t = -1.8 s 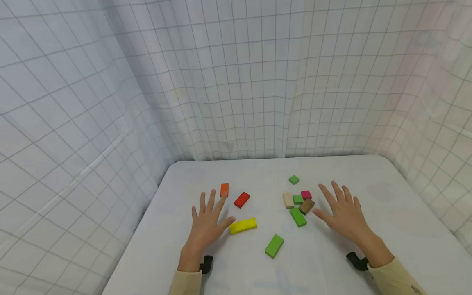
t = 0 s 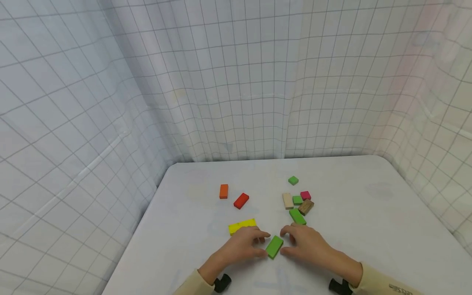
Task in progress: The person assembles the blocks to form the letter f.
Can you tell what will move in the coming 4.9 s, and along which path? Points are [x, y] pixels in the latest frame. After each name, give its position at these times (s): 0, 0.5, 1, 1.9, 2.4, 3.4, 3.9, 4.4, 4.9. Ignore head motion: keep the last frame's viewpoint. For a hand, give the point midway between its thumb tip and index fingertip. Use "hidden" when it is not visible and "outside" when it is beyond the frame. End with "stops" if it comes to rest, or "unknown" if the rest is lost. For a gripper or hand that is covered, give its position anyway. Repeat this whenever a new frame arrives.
left hand: [261, 245] [263, 244] [263, 244] [265, 248] [265, 248] [231, 219] [230, 222] [238, 227] [240, 229]

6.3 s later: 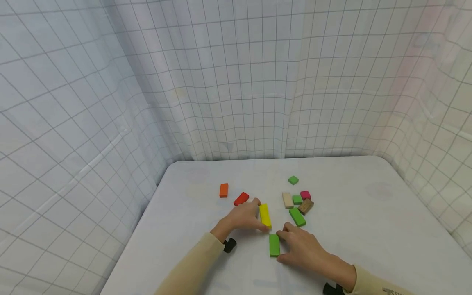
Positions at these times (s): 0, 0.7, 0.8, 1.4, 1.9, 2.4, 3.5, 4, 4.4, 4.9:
left hand: [257, 217] [258, 217] [258, 218] [261, 220] [261, 220] [261, 218] [263, 233] stops
right hand: [269, 248] [268, 247] [269, 247] [269, 247] [270, 248] [272, 246] [287, 219] [288, 218] [287, 220] [283, 216]

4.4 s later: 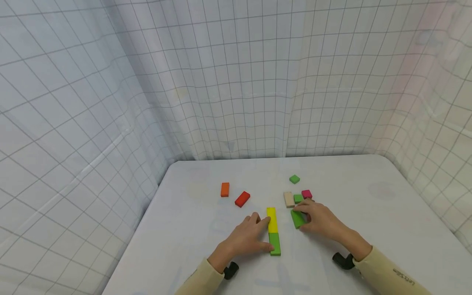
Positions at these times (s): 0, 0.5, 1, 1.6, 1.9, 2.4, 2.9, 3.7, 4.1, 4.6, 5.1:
green rectangular block: [298, 218] [294, 215] [288, 206] [280, 198] [276, 196] [272, 198] stops
left hand: [265, 233] [265, 233] [265, 233] [265, 233] [265, 233] [265, 233] [266, 233] [265, 232] [257, 217] [239, 200] [237, 199]
right hand: [288, 220] [285, 215] [279, 206] [271, 198] [267, 197] [262, 199] [262, 201] [264, 203] [265, 209] [266, 219] [266, 221]

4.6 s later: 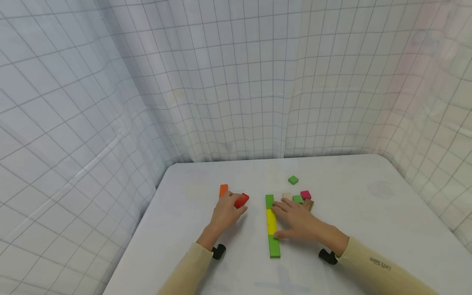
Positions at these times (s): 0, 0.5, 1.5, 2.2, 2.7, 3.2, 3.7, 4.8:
red block: [242, 200] [241, 200] [244, 199] [252, 196] [257, 198] stops
left hand: [238, 202] [235, 201] [234, 200] [243, 197] [249, 198] [249, 199] [251, 199] [237, 191]

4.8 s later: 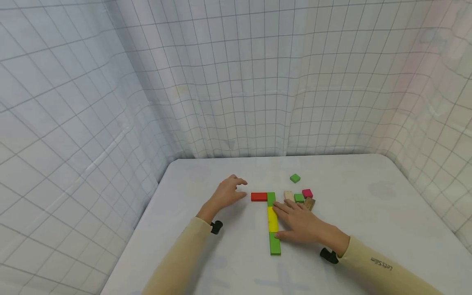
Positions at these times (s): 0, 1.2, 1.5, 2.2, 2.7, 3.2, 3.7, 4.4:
orange block: [225, 188] [225, 188] [225, 188] [225, 188] [224, 189] [226, 188] [233, 184] [244, 180]
left hand: [239, 189] [219, 189] [218, 187] [219, 187] [217, 188] [218, 185] [225, 181] [237, 178]

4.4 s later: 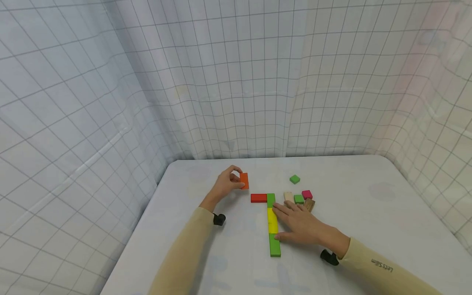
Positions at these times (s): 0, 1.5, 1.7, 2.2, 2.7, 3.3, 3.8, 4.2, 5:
orange block: [244, 181] [267, 182] [269, 183] stops
left hand: [236, 178] [260, 180] [261, 181] [263, 184] [263, 186] [263, 185] [262, 185] [262, 196] [267, 217]

